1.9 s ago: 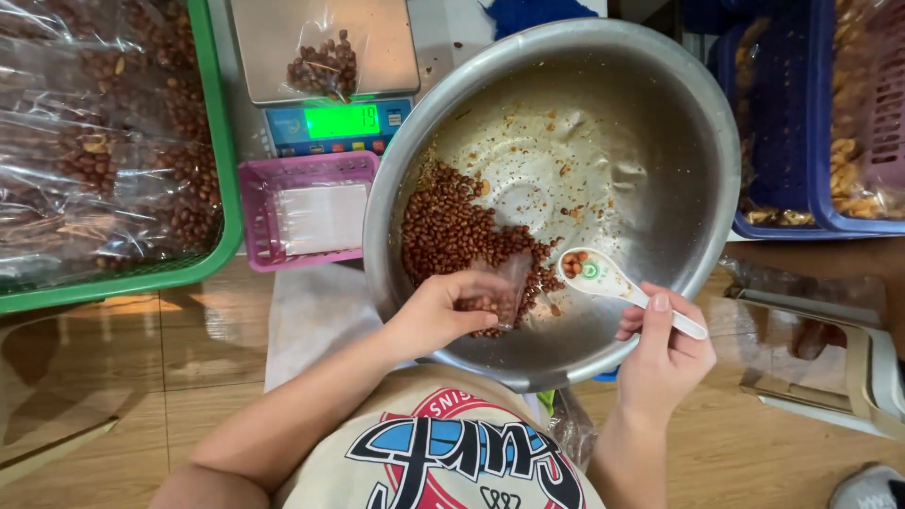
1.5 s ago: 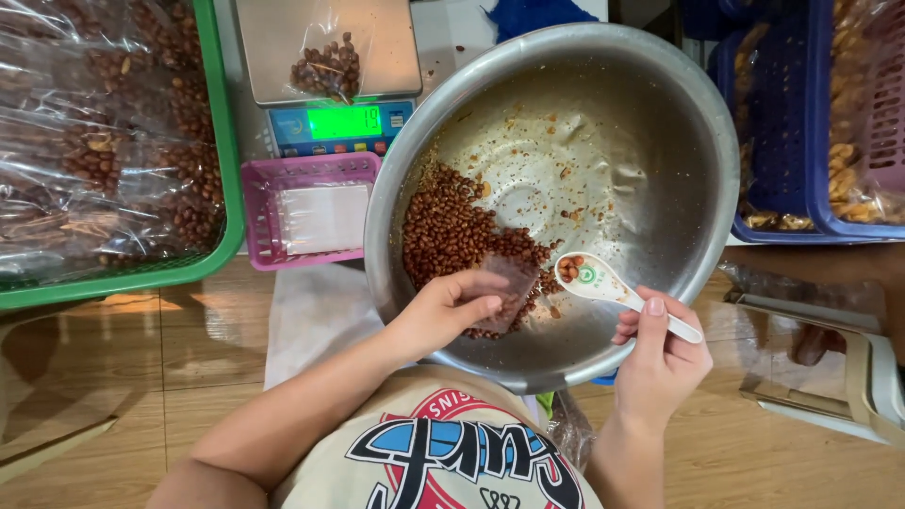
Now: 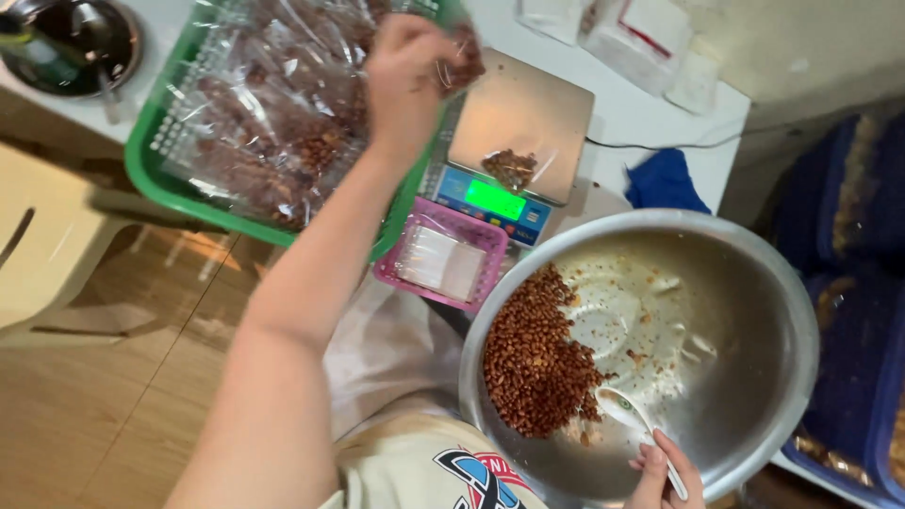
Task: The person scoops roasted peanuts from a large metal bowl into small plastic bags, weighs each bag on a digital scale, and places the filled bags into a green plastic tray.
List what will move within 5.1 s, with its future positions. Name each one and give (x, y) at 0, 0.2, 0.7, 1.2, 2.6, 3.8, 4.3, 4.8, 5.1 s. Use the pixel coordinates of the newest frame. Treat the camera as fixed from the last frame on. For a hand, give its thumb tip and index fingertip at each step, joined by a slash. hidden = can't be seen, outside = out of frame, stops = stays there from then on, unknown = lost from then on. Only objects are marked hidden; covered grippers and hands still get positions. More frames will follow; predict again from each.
white plastic soup spoon: (639, 426) (630, 411) (610, 410) (571, 399) (634, 427) (576, 404) (608, 418) (666, 439) (684, 439)
small clear peanut bag: (458, 59) (345, 113) (331, 142) hidden hidden hidden hidden hidden hidden
small clear peanut bag: (512, 167) (512, 167) (512, 167) (512, 167) (512, 167) hidden (584, 301) (580, 395) (576, 312)
small clear peanut bag: hidden hidden hidden hidden (578, 408) (518, 164) stops
left hand: (447, 54)/(459, 59) (303, 106)/(332, 104) (353, 156)/(322, 134) (445, 260)/(459, 246) (583, 399)/(585, 390) unknown
right hand: (658, 448)/(660, 433) (650, 434)/(651, 417) (627, 432)/(627, 416) (579, 414)/(572, 408) (650, 434)/(633, 429) (590, 413)/(584, 405) (635, 432)/(628, 425) (674, 478)/(671, 467) (701, 478)/(697, 459)

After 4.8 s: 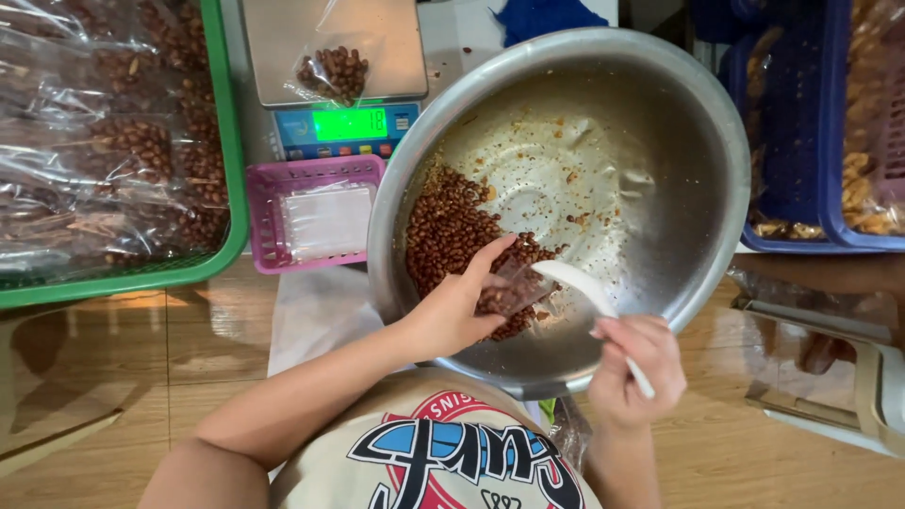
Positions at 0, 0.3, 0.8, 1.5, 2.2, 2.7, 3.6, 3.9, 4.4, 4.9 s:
white plastic soup spoon: (600, 300) (624, 288) (541, 288) (535, 290) (606, 299) (557, 292) (530, 305) (532, 289) (514, 296) (522, 180)
small clear peanut bag: (512, 290) (449, 215) (339, 66) (332, 69) (332, 69) (332, 69) outside (88, 103) hidden hidden
small clear peanut bag: (334, 69) (334, 69) (375, 96) (460, 151) (514, 289) (488, 262) (333, 56) stops
left hand: (505, 325)/(510, 237) (456, 202)/(480, 213) (366, 15)/outside (446, 151)/(440, 136) (499, 315)/(517, 246) (493, 288)/(503, 244) outside (25, 101)/(47, 97) (246, 177)/(219, 162) (335, 194)/(333, 187)
right hand: (618, 334)/(610, 326) (648, 320)/(643, 302) (557, 297)/(555, 286) (558, 289)/(548, 285) (621, 320)/(617, 316) (579, 292)/(568, 286) (554, 304)/(548, 295) (553, 287)/(551, 283) (542, 294)/(536, 286) (527, 197)/(523, 193)

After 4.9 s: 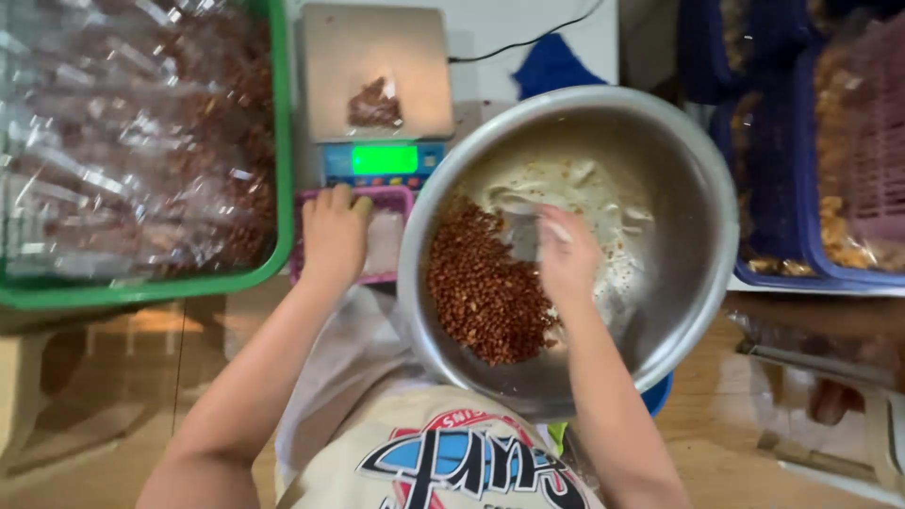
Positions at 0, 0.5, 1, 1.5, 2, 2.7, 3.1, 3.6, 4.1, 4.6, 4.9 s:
white plastic soup spoon: (534, 212) (525, 285) (535, 315) (618, 323) (630, 323) (551, 309) (534, 319) (620, 313) (636, 310) (596, 309) (586, 279)
small clear peanut bag: (375, 103) (375, 103) (375, 103) (375, 103) (375, 103) (351, 30) (444, 120) (518, 306) (462, 221) (362, 108) (362, 108)
small clear peanut bag: hidden hidden (370, 225) (524, 315) (546, 322) (366, 107) (366, 107) (366, 107) (366, 107) (289, 22) (41, 189)
left hand: (365, 221)/(364, 214) (371, 217)/(368, 219) (369, 212)/(377, 211) (522, 314)/(522, 305) (549, 327)/(550, 303) (358, 31)/(357, 16) (419, 132)/(414, 100) (512, 333)/(530, 280) (458, 187)/(472, 217) (277, 33)/(297, 25) (21, 188)/(27, 176)
right hand: (540, 227)/(535, 223) (539, 283)/(529, 283) (541, 305)/(527, 308) (662, 321)/(639, 316) (642, 369)/(635, 358) (571, 317)/(566, 308) (554, 321)/(546, 317) (651, 339)/(639, 327) (654, 343)/(650, 329) (621, 323)/(620, 308) (587, 278)/(586, 266)

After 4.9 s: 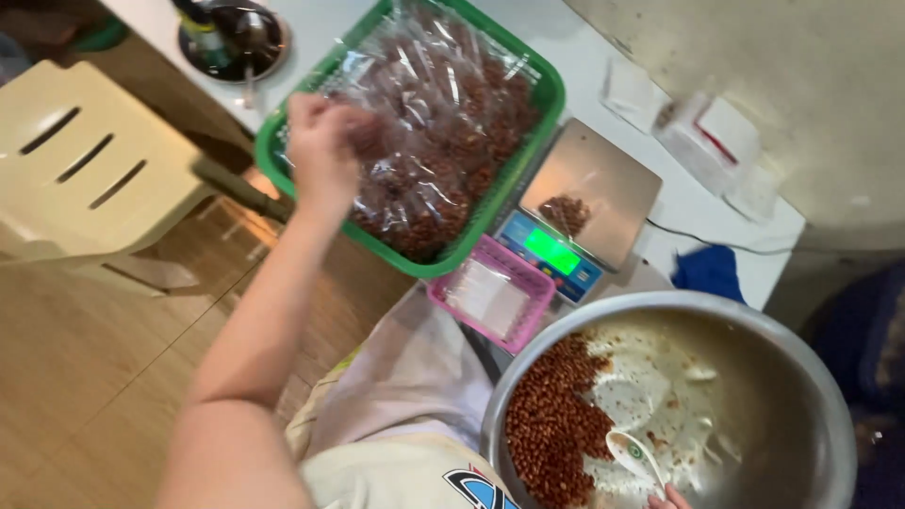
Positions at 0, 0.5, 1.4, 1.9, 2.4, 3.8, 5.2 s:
white plastic soup spoon: (643, 462) (636, 470) (584, 461) (642, 490) (639, 491) (621, 455) (614, 469)
small clear peanut bag: (566, 213) (566, 213) (566, 213) (566, 213) (566, 213) (328, 163) hidden
small clear peanut bag: (362, 130) (300, 132) hidden hidden hidden hidden hidden
small clear peanut bag: hidden hidden (519, 296) (595, 452) (594, 472) (570, 207) (570, 207)
left hand: (353, 122)/(366, 120) (312, 148)/(286, 117) (523, 274)/(521, 280) (596, 436)/(595, 427) (616, 470)/(612, 456) (337, 166)/(333, 152) (534, 258)/(538, 267)
right hand: (646, 462)/(649, 451) (632, 473)/(627, 467) (596, 462)/(583, 456) outside/(666, 498) (642, 504)/(637, 492) (644, 479)/(642, 466) (644, 485)/(630, 473)

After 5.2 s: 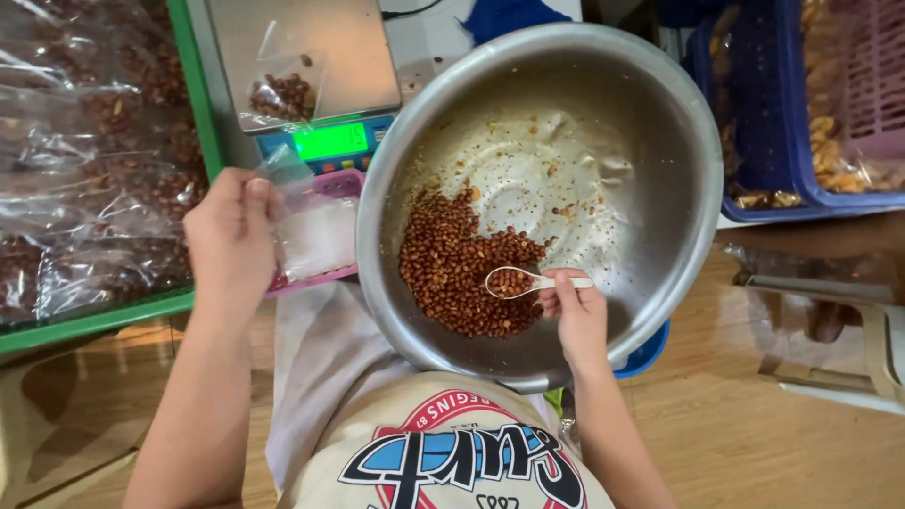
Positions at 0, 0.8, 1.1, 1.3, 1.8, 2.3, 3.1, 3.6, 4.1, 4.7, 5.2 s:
white plastic soup spoon: (533, 283) (550, 308) (640, 285) (603, 284) (512, 293) (554, 289) (597, 287) (538, 289) (517, 265) (584, 278) (526, 289)
small clear peanut bag: (284, 91) (284, 91) (284, 91) (280, 68) outside (446, 237) (355, 135) (299, 107) stops
small clear peanut bag: (287, 181) (512, 303) (492, 292) (325, 115) (285, 92) (285, 92) (285, 92) (101, 26) outside hidden hidden
left hand: (272, 196)/(282, 202) (523, 321)/(518, 278) (494, 280)/(501, 278) (337, 88)/(348, 110) outside (452, 275)/(432, 193) (357, 123)/(383, 141) (90, 57)/(120, 48) (28, 281)/outside (323, 222)/(319, 218) (312, 228)/(323, 237)
right hand: (562, 274)/(547, 274) (557, 323)/(550, 316) (664, 324)/(654, 308) (628, 301)/(620, 290) (529, 291)/(527, 284) (585, 288)/(575, 285) (614, 300)/(610, 289) (561, 293)/(556, 282) (530, 272)/(527, 261) (594, 281)/(590, 277) (555, 280)/(540, 280)

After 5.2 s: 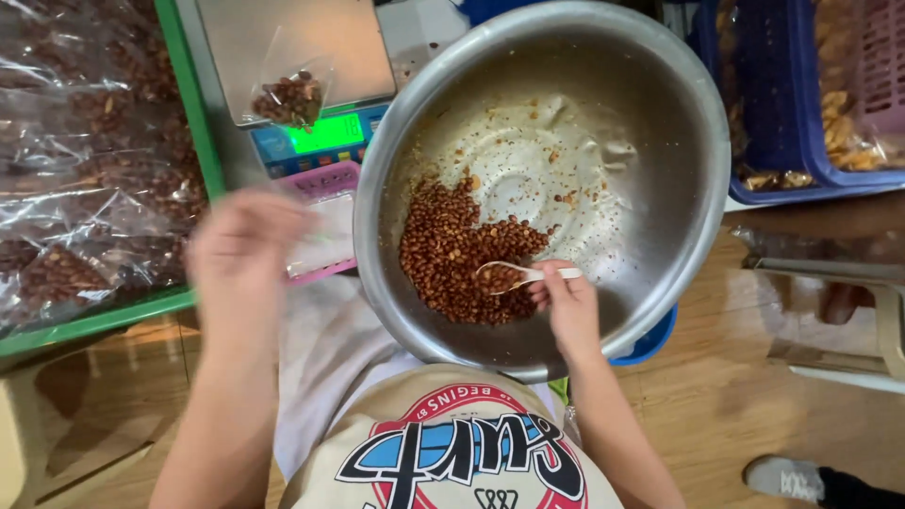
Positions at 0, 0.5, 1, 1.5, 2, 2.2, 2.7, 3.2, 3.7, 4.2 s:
white plastic soup spoon: (523, 276) (613, 283) (603, 280) (553, 279) (511, 281) (514, 281) (599, 270) (606, 261) (573, 266) (568, 273)
small clear peanut bag: (290, 96) (290, 96) (290, 96) (310, 101) (339, 107) (355, 110) (491, 287) (365, 180) hidden hidden
small clear peanut bag: (308, 226) (501, 294) (519, 289) (283, 92) (301, 148) (301, 148) (301, 148) (301, 148) (331, 124) (267, 49)
left hand: (298, 218)/(310, 227) (501, 289)/(499, 281) (526, 285)/(531, 269) (291, 46)/(290, 48) unknown
right hand: (552, 266)/(536, 266) (653, 276)/(635, 274) (615, 323)/(610, 306) (583, 288)/(575, 277) (533, 277)/(528, 273) (536, 277)/(527, 275) (631, 284)/(621, 278) (629, 300)/(627, 286) (599, 291)/(594, 275) (590, 289)/(585, 274)

